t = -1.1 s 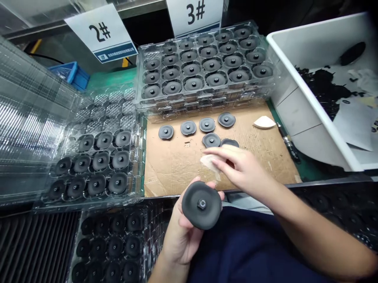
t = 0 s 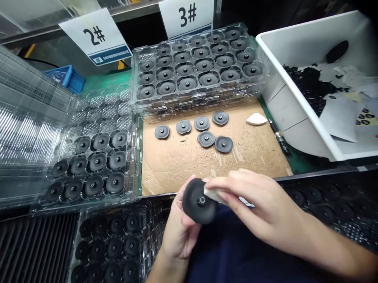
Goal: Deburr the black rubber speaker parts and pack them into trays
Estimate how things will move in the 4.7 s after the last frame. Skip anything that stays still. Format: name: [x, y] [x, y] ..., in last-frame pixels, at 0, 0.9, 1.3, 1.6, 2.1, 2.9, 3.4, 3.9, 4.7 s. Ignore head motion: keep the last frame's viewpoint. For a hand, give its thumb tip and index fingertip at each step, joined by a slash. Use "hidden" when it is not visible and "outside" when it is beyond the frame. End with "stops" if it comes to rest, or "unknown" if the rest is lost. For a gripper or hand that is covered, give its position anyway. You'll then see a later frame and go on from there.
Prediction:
black rubber speaker part: [200, 201] [200, 199] [200, 198] [192, 191] [189, 189] [174, 191] [171, 197] [168, 202] [152, 194]
white wedge-shaped sponge: [214, 194] [202, 206] [200, 181] [222, 185] [200, 179] [180, 209] [189, 177] [149, 170] [167, 165]
right hand: [220, 198]/[203, 197] [230, 201]/[204, 199] [211, 192]/[194, 188] [223, 191]/[207, 183] [206, 184]/[190, 177] [175, 203]/[165, 206] [200, 179]/[186, 178] [160, 167]/[148, 170] [186, 180]/[178, 181]

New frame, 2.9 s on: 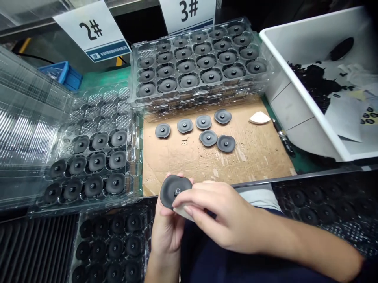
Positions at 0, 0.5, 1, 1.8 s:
black rubber speaker part: [175, 192] [173, 197] [170, 203] [152, 195]
white wedge-shaped sponge: [184, 211] [193, 178] [150, 170] [167, 163]
right hand: [178, 205]/[167, 208] [204, 180]/[189, 178] [161, 167]/[148, 170] [188, 180]/[180, 181]

